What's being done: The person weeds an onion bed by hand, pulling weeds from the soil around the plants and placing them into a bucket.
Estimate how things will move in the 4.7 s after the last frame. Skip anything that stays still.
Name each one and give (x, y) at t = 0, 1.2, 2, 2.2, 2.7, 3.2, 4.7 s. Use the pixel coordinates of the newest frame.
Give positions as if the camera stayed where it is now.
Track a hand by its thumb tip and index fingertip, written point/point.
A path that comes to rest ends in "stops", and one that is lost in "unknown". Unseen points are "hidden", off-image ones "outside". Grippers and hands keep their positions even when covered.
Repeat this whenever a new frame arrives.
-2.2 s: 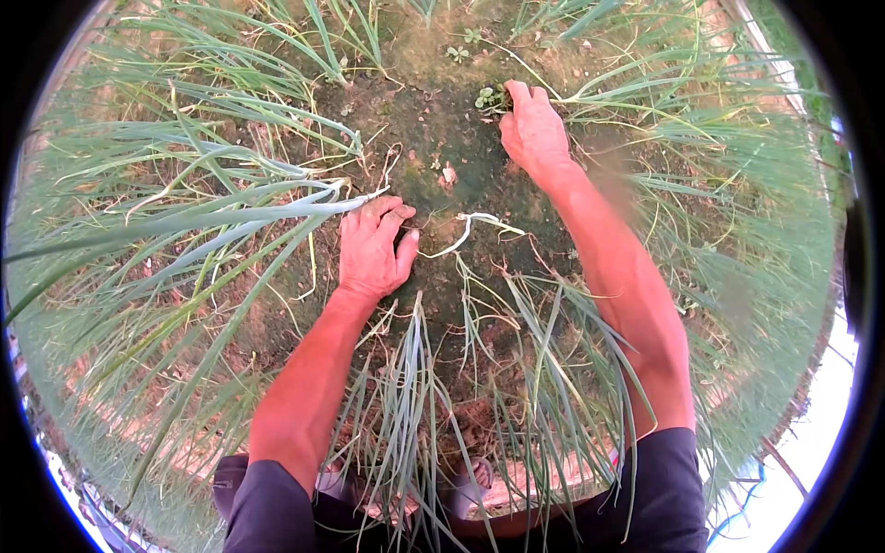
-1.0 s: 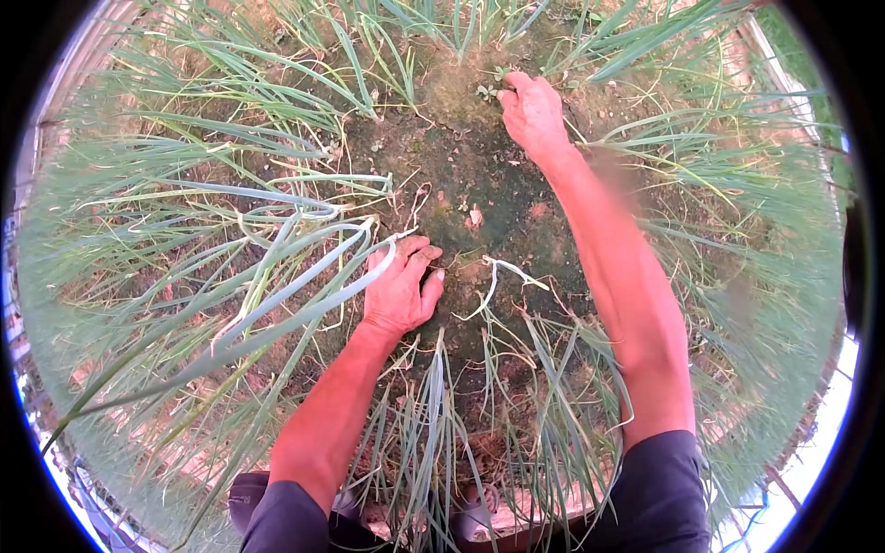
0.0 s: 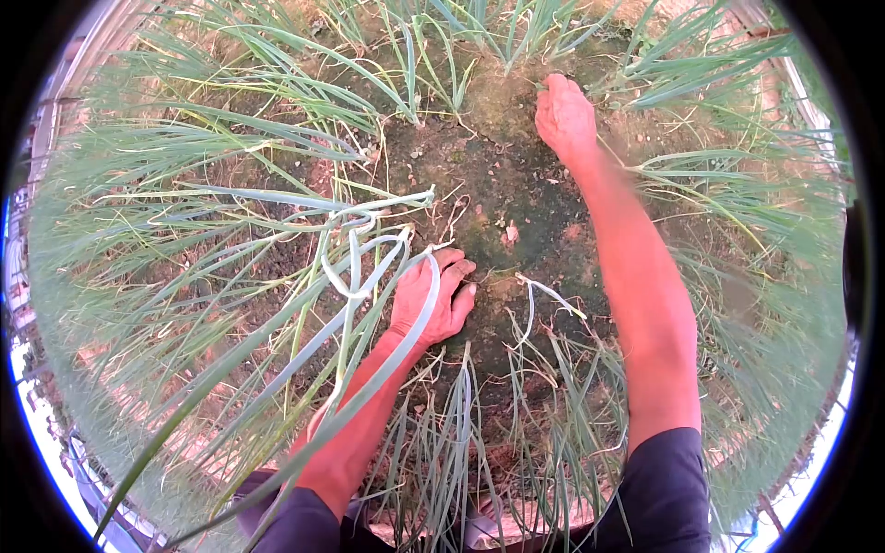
right hand: (541, 94)/(548, 88) (407, 105)/(404, 102) (411, 161)/(407, 152) (381, 160)/(374, 153) (387, 159)/(394, 153) (389, 143)/(395, 133) (388, 151)/(394, 143)

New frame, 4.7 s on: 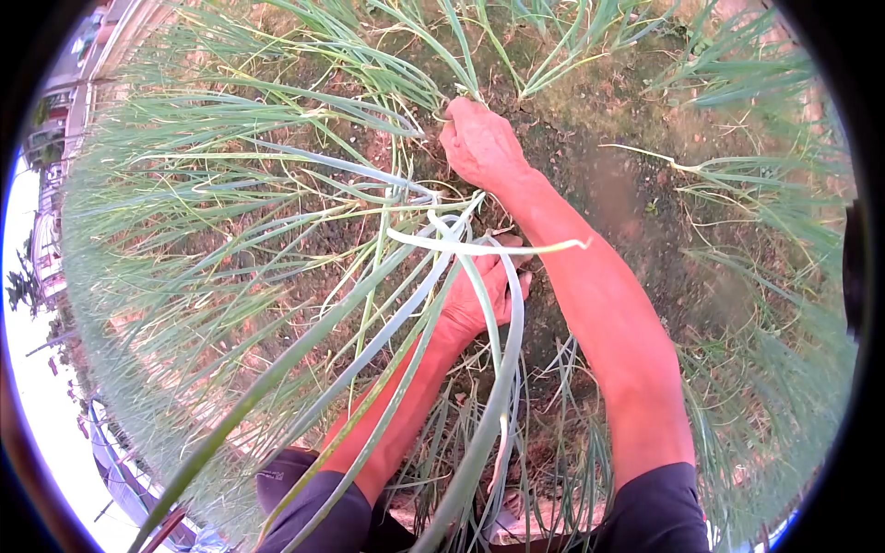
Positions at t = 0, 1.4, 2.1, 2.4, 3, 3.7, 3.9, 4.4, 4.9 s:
white bucket with red stripe: hidden (667, 531) (667, 531) (667, 531) (667, 531) (667, 531) (670, 534) (718, 528) (717, 517)
handful of small green weeds: hidden (663, 156) hidden hidden (670, 550) (670, 550) (670, 550) hidden hidden
left hand: (527, 281)/(530, 252) (530, 281)/(532, 257) (504, 255)/(506, 221) (585, 384)/(596, 318) outside (540, 542)/(571, 535) (559, 502)/(588, 480) (535, 411)/(556, 372) (572, 533)/(572, 510)
right hand: (450, 131)/(456, 123) (708, 228)/(705, 229) outside outside outside/(522, 552) outside outside outside/(695, 551) outside/(701, 540)

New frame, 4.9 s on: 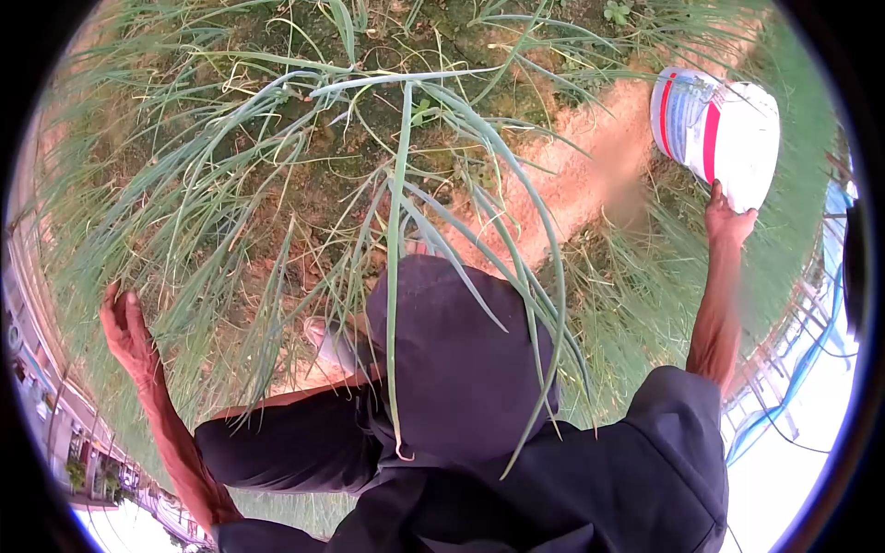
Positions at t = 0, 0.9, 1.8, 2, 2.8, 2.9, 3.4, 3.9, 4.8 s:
left hand: (129, 298)/(117, 286) (146, 355)/(129, 338) (159, 336)/(141, 315) (162, 336)/(142, 316) (168, 338)/(155, 319) (171, 339)/(158, 320) (174, 340)/(161, 320) (178, 342)/(167, 323) (174, 345)/(165, 328)
right hand: (752, 206)/(731, 182) (470, 172)/(462, 158) (502, 204)/(501, 190) (494, 204)/(493, 192) (428, 154)/(413, 132) (422, 146)/(413, 123) (405, 135)/(408, 134) (440, 89)/(445, 88) (384, 147)/(393, 144)

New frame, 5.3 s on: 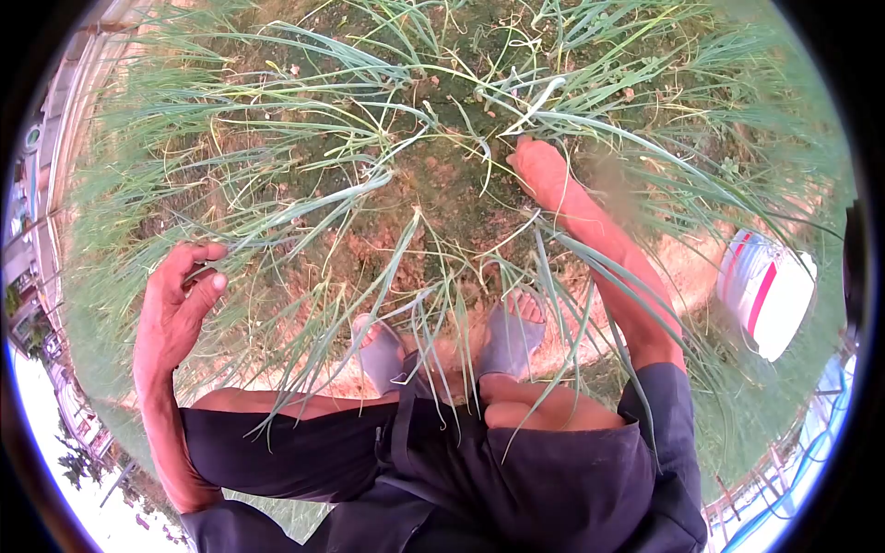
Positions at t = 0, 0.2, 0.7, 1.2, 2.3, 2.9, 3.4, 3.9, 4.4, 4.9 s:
left hand: (222, 278)/(218, 255) (225, 285)/(220, 263) (211, 305)/(208, 285) (213, 312)/(207, 292) (212, 370)/(209, 358) (212, 383)/(211, 370) (212, 369)/(209, 354) (322, 295)/(317, 282) (352, 207)/(347, 208) (352, 206)/(339, 198)
right hand: (510, 162)/(523, 151) (506, 151)/(521, 153) (471, 108)/(474, 101) (464, 108)/(469, 114) (419, 62)/(420, 61) (405, 64)/(401, 63) (410, 65)/(413, 65) (407, 70)/(401, 66) (400, 60)/(408, 53) (400, 59)/(405, 47)

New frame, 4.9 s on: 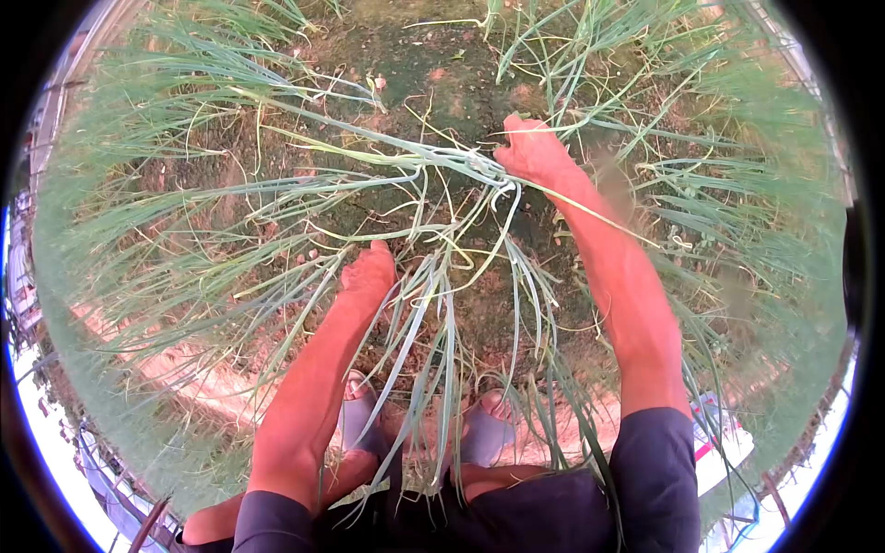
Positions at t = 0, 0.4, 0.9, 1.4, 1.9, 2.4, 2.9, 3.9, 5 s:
left hand: (386, 273)/(375, 256) (390, 272)/(377, 247) (391, 269)/(380, 251) (385, 261)/(376, 250) (386, 262)/(378, 250) (384, 261)/(376, 248) (402, 276)/(381, 251) (375, 393)/(389, 345) (378, 437)/(397, 367)
right hand: (507, 147)/(517, 135) (502, 135)/(506, 129) (368, 76)/(384, 67) (361, 72)/(371, 75) (377, 75)/(385, 78) (456, 69)/(464, 69) (624, 248)/(624, 273) (622, 464)/(623, 448) (574, 478)/(571, 470)

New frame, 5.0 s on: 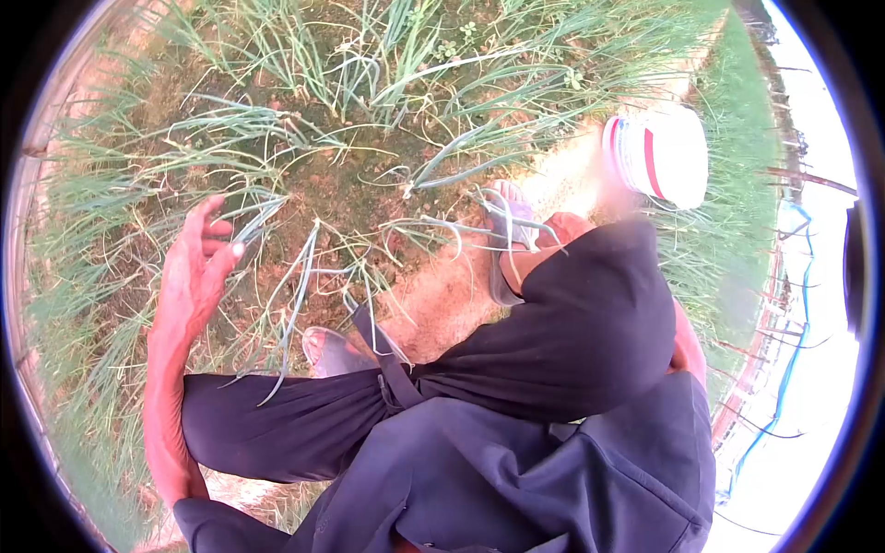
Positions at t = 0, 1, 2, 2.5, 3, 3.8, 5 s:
left hand: (235, 249)/(217, 198) (278, 339)/(262, 313) (432, 136)/(382, 71) (432, 146)/(376, 92) (436, 172)/(381, 117) (456, 194)/(434, 138) (404, 133)/(369, 133)
right hand: (542, 251)/(535, 251) (561, 131)/(559, 126) (529, 114)/(529, 104) (459, 102)/(457, 90) (438, 113)/(435, 100) (590, 117)/(587, 112) (555, 137)/(556, 136)

